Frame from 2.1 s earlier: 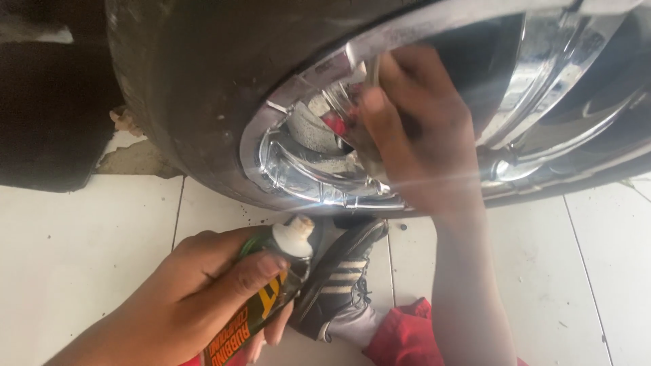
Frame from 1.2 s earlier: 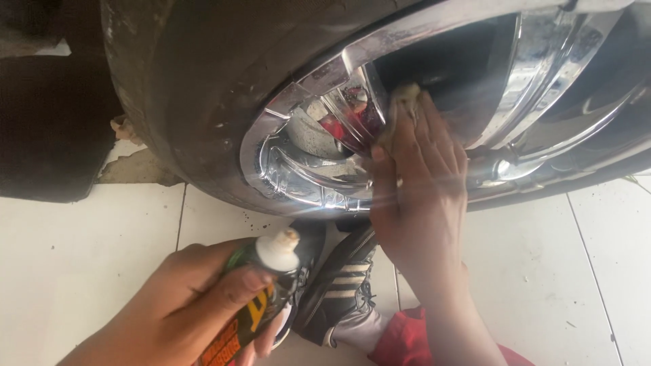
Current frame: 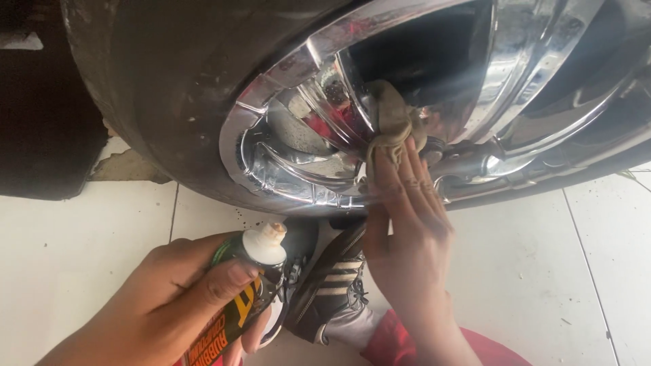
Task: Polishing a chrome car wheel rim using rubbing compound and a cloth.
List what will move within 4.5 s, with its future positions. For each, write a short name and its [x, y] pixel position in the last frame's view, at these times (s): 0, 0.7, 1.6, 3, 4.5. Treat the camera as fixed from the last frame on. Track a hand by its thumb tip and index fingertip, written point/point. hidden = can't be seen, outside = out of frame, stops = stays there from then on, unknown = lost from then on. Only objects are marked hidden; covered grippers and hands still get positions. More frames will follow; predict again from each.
rubbing compound tube: [242, 301] [249, 308] [243, 296] [283, 313] [290, 308]
gray-beige polishing cloth: [393, 124] [425, 137] [388, 108] [352, 291] [343, 304]
left hand: [253, 262]/[270, 279] [251, 269]/[258, 291] [241, 263]/[258, 279] [311, 301]/[333, 305] [308, 303]/[288, 330]
right hand: [389, 191]/[384, 139] [419, 199]/[421, 169] [380, 151]/[387, 105] [378, 271]/[356, 251] [360, 284]/[338, 267]

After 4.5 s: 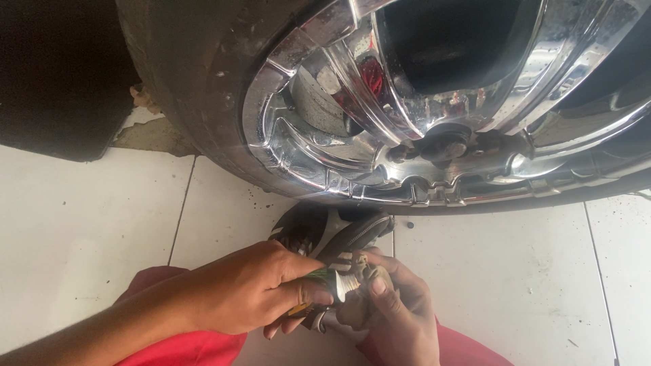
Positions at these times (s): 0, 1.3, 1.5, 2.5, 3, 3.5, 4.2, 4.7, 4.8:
rubbing compound tube: [309, 291] [315, 291] [313, 288] [316, 295] [306, 288] [303, 301] [295, 298] [301, 299] [306, 302]
gray-beige polishing cloth: [358, 295] [359, 298] [359, 303] [408, 97] [371, 77] [373, 71] [346, 92] [367, 78] [357, 78]
left hand: [329, 288]/[305, 313] [327, 297]/[300, 311] [326, 292]/[298, 309] [317, 307]/[316, 322] [308, 291]/[305, 309] [304, 312]/[295, 324] [284, 306]/[291, 324] [294, 309]/[297, 326] [300, 313]/[294, 333]
right hand: [379, 277]/[355, 259] [377, 287]/[355, 276] [384, 289]/[355, 281] [392, 109]/[416, 92] [355, 63]/[352, 63] [357, 55]/[362, 56] [336, 76]/[336, 78] [352, 64]/[350, 58] [339, 68]/[346, 66]

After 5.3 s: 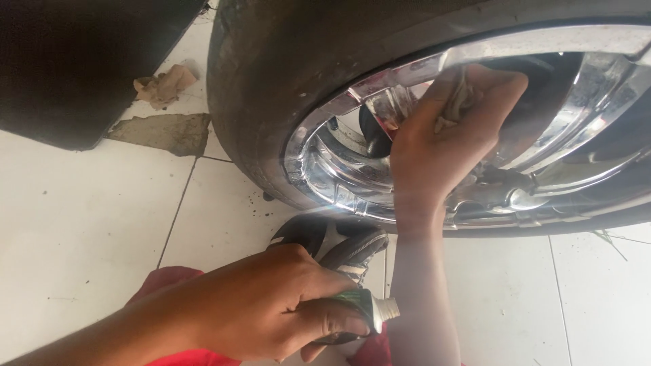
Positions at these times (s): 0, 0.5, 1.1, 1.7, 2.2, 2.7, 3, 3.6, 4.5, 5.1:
rubbing compound tube: [350, 309] [350, 314] [347, 307] [356, 312] [354, 315] [342, 308] [352, 316] [346, 315] [353, 321] [348, 322]
gray-beige polishing cloth: [456, 104] [414, 110] [440, 119] [445, 108] [439, 114] [438, 141] [438, 139] [427, 166] [394, 142] [394, 183]
left hand: [346, 321]/[342, 340] [348, 329]/[333, 339] [342, 325]/[340, 335] [354, 328]/[342, 337] [354, 331]/[334, 343] [330, 334]/[331, 339] [350, 335]/[322, 344] [341, 337]/[331, 344] [351, 341]/[343, 349] [350, 338]/[327, 355]
right hand: [446, 79]/[452, 85] [402, 97]/[414, 96] [427, 97]/[440, 76] [423, 95]/[434, 83] [420, 101]/[429, 102] [426, 124]/[433, 117] [419, 107]/[432, 103] [414, 138]/[425, 142] [396, 161]/[424, 118] [393, 188]/[425, 137]

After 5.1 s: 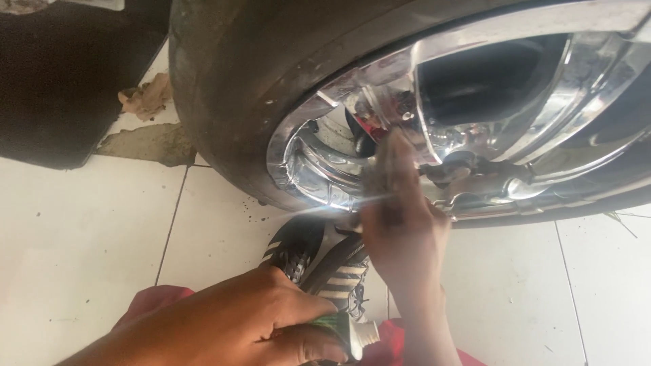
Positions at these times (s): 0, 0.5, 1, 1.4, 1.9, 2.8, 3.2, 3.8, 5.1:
rubbing compound tube: [330, 329] [321, 327] [318, 325] [305, 306] [292, 276] [306, 290] [320, 289] [304, 295] [306, 307]
gray-beige polishing cloth: [378, 181] [364, 161] [361, 149] [378, 163] [370, 280] [354, 299] [369, 292] [359, 306] [382, 292]
left hand: [330, 346]/[309, 363] [330, 347]/[321, 350] [326, 339]/[319, 352] [321, 311]/[316, 328] [321, 282]/[343, 250] [310, 306]/[327, 290] [327, 290]/[319, 297] [324, 298]/[324, 292] [332, 297]/[324, 298]
right hand: [378, 187]/[409, 132] [358, 187]/[378, 119] [356, 177]/[378, 106] [366, 184]/[394, 128] [415, 285]/[389, 256] [321, 304]/[333, 269] [344, 291]/[358, 260] [330, 299]/[345, 275] [347, 305]/[397, 252]

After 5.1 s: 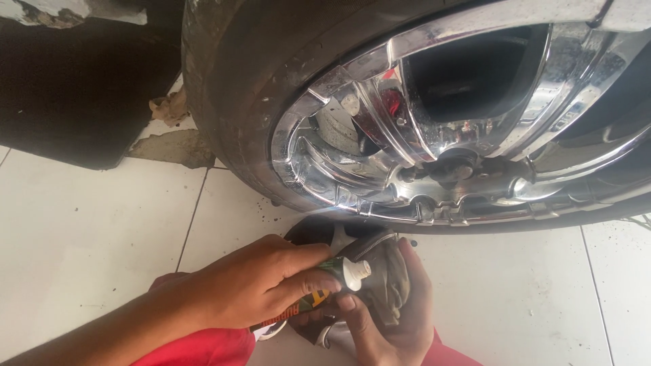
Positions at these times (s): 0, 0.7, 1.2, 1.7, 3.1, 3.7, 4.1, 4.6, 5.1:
rubbing compound tube: [309, 293] [305, 302] [304, 301] [302, 304] [296, 299] [295, 299] [295, 301] [294, 301] [296, 296]
gray-beige polishing cloth: [384, 285] [378, 297] [377, 298] [377, 299] [367, 308] [367, 309] [364, 319] [366, 319] [394, 255]
left hand: [333, 283]/[327, 286] [333, 291]/[338, 287] [333, 289]/[330, 291] [330, 295]/[337, 295] [327, 277]/[303, 294] [325, 277]/[303, 298] [326, 279]/[305, 300] [326, 279]/[306, 298] [325, 271]/[311, 293]
right hand: [350, 296]/[400, 247] [347, 303]/[375, 256] [346, 306]/[372, 259] [344, 309]/[369, 265] [420, 278]/[375, 246] [411, 289]/[379, 261] [414, 285]/[383, 270] [412, 288]/[397, 279] [426, 248]/[413, 233]

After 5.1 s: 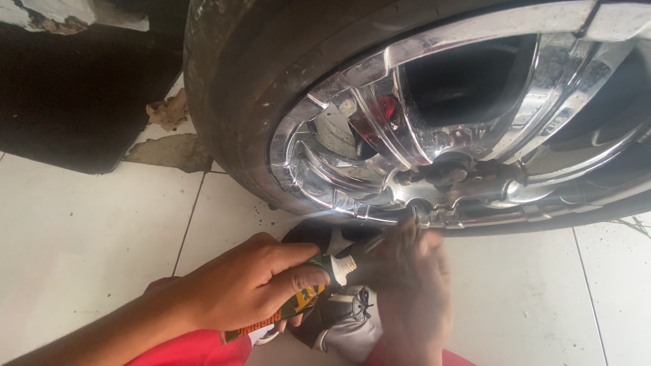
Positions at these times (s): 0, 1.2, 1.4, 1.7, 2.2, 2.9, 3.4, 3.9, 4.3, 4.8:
gray-beige polishing cloth: [393, 256] [371, 127] [365, 132] [363, 115] [360, 118] [359, 121] [359, 124] [352, 120] [360, 128] [350, 117]
right hand: [424, 249]/[412, 234] [358, 100]/[361, 98] [359, 120]/[360, 99] [377, 128]/[371, 95] [377, 143]/[369, 96] [360, 123]/[357, 99] [365, 131]/[367, 96] [365, 136]/[363, 98] [381, 145]/[364, 101] [377, 130]/[358, 93]

